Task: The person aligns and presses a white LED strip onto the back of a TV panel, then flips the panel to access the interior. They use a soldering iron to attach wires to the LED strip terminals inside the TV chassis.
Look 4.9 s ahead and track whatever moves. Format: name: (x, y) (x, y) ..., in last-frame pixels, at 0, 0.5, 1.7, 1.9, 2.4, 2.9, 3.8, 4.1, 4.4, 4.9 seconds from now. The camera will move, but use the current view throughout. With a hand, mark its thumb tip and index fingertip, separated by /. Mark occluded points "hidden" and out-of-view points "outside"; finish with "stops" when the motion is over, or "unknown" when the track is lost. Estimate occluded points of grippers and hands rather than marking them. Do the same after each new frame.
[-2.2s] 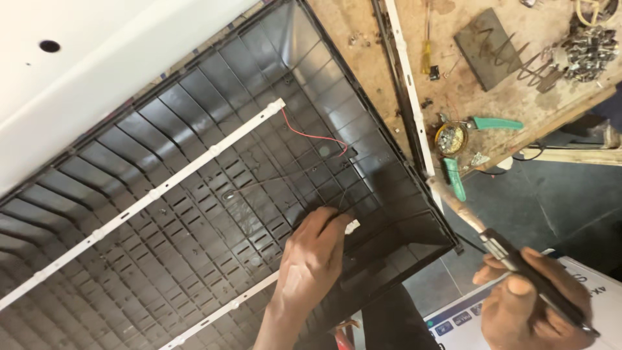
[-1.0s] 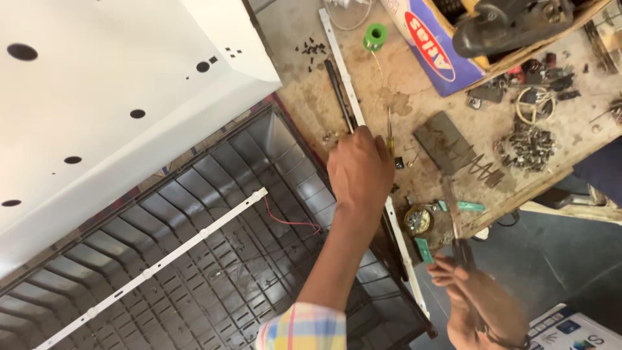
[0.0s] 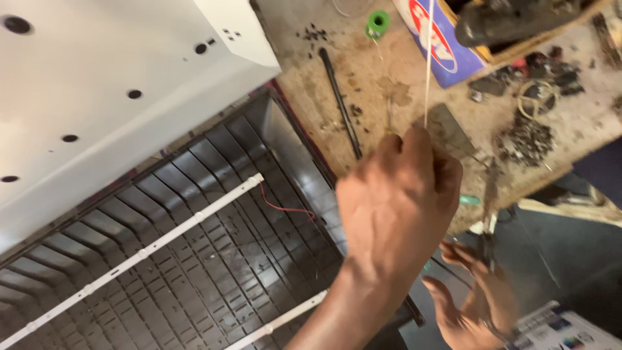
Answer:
black-handled soldering iron: (487, 245) (487, 278) (407, 260) (418, 266) (478, 239) (547, 212) (516, 231) (516, 224) (507, 230) (490, 226)
white LED strip: (425, 146) outside (170, 339) (182, 328) (182, 330) (199, 332) stops
left hand: (439, 153)/(424, 169) (193, 343)/(209, 339) outside outside (135, 334)/(126, 344) (321, 279)/(313, 267) (412, 228)/(417, 225) (408, 223)/(426, 216) (391, 249)/(406, 239) (365, 292)/(360, 290)
right hand: (430, 279)/(472, 251) (432, 296)/(462, 282) (381, 283)/(406, 276) (389, 284)/(416, 276) (428, 252)/(463, 249) (471, 228)/(514, 229) (447, 254)/(497, 249) (439, 245)/(494, 238) (451, 257)/(484, 250) (444, 256)/(469, 247)

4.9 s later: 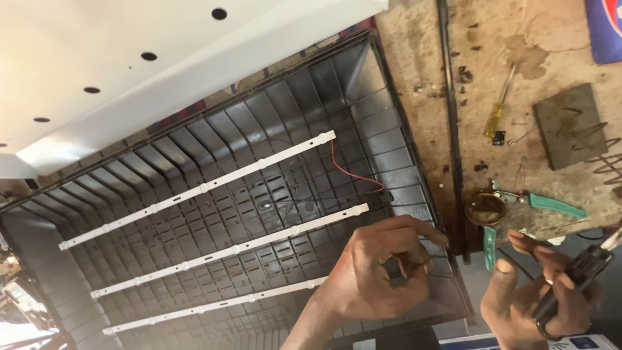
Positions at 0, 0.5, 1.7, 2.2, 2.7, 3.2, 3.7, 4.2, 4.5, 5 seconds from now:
black-handled soldering iron: (595, 259) outside outside outside outside outside stops
short red wire: hidden hidden hidden hidden hidden (450, 316) (421, 332) (420, 338) (419, 342) (418, 348)
left hand: (418, 271)/(414, 268) (405, 242)/(404, 236) (578, 181)/(597, 176) (562, 177)/(569, 168) (496, 256)/(498, 240) (441, 277)/(444, 254) (419, 318)/(420, 314) (390, 316)/(391, 321) (391, 322)/(390, 326) (406, 321)/(409, 330)
right hand: (505, 263)/(549, 268) (540, 300)/(588, 316) outside outside outside (536, 313)/(542, 297) (439, 322)/(437, 307) (415, 336)/(414, 313) outside/(413, 320) (443, 341)/(444, 336)

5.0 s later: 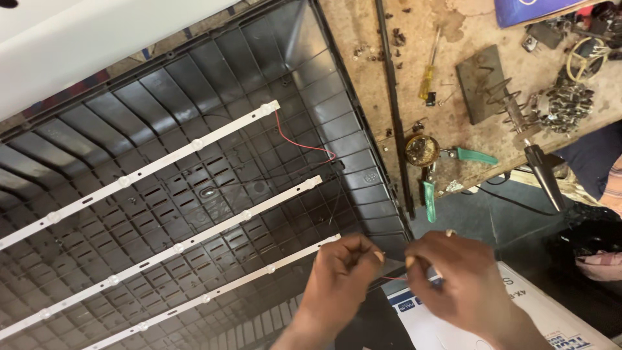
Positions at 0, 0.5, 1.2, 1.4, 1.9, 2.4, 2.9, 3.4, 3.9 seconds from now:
short red wire: (391, 278) (396, 273) (402, 266) (407, 263) (397, 264) (383, 257) (396, 246) (391, 245) (400, 203)
left hand: (376, 256)/(380, 265) (373, 253)/(377, 269) (387, 256)/(392, 266) (379, 243)/(384, 254) (374, 233)/(381, 245) (353, 235)/(361, 240) (386, 236)/(388, 238) (388, 229)/(388, 235) (378, 206)/(382, 202)
right hand: (410, 265)/(411, 260) (393, 272)/(389, 249) (468, 259)/(465, 261) (487, 263)/(492, 271) (423, 267)/(416, 257) (420, 263)/(417, 253) (408, 243)/(402, 237) (411, 243)/(402, 227) (424, 174)/(443, 136)

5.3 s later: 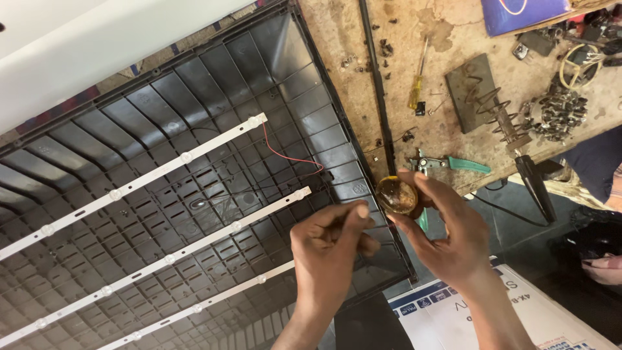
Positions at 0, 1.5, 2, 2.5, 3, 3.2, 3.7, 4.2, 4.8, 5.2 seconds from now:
black-handled soldering iron: (522, 161) (522, 161) (522, 161) (522, 161) (522, 161) (522, 161) (522, 161) (567, 188) (564, 190) (494, 111)
round flux tin: (397, 194) (380, 194) (395, 186) (446, 145) stops
short red wire: hidden (358, 191) (359, 197) (271, 173) (237, 158) (236, 157) (242, 154) hidden hidden hidden
left hand: (362, 208)/(366, 204) (353, 199)/(349, 195) (350, 199)/(345, 196) (268, 180)/(263, 183) (239, 158)/(234, 162) (240, 156)/(235, 163) (243, 157)/(238, 162) (256, 142)/(251, 144) stops
right hand: (393, 216)/(419, 175) (378, 214)/(405, 162) (395, 206)/(430, 156) (443, 164)/(472, 135) (501, 179)/(494, 182) (512, 173)/(502, 172) (535, 187)/(527, 189) (603, 224)/(579, 230) (615, 212)/(582, 224) (529, 131)/(508, 135)

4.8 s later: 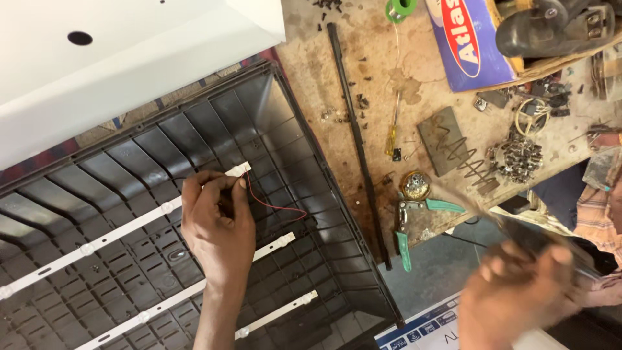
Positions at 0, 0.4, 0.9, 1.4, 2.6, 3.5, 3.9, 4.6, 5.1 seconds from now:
black-handled soldering iron: (509, 227) (451, 162) (442, 156) (443, 154) (429, 123) (249, 173) (244, 172) (240, 175) (232, 177)
left hand: (237, 183)/(232, 184) (235, 181)/(230, 181) (236, 179)/(231, 182) (237, 178)/(231, 177) (230, 169)/(222, 173) (231, 191)/(228, 196) stops
right hand: (559, 245)/(534, 256) (481, 173)/(465, 176) (481, 169)/(468, 171) (486, 168)/(475, 173) (438, 164)/(440, 149) (319, 158)/(325, 141) (302, 159)/(306, 143) stops

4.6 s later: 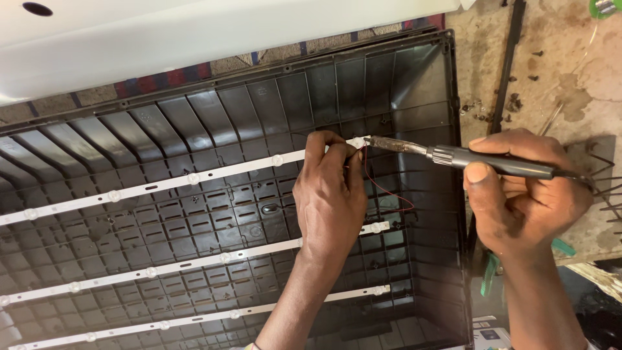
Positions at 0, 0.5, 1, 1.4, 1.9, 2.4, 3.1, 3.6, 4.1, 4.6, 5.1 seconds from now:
black-handled soldering iron: (463, 157) (462, 158) (461, 160) (483, 165) (528, 204) (575, 274) (544, 316) (578, 338) (602, 314) outside outside
short red wire: (358, 151) (356, 150) (357, 151) (359, 152) (360, 155) (383, 155) (399, 171) (405, 169) (417, 168) (410, 167) (411, 167)
left hand: (357, 155)/(351, 159) (357, 154)/(351, 160) (357, 154)/(352, 159) (358, 155)/(351, 160) (358, 158)/(351, 162) (367, 185)/(378, 160) (396, 223)/(421, 216) (391, 219)/(422, 217) (415, 219)/(428, 214) (419, 219)/(424, 212) (419, 220)/(430, 214)
right hand: (477, 162)/(486, 141) (478, 161)/(489, 142) (475, 165)/(485, 147) (500, 173)/(518, 156) (569, 228)/(572, 214) (595, 315)/(589, 304) outside/(555, 348) outside outside/(614, 339) outside outside

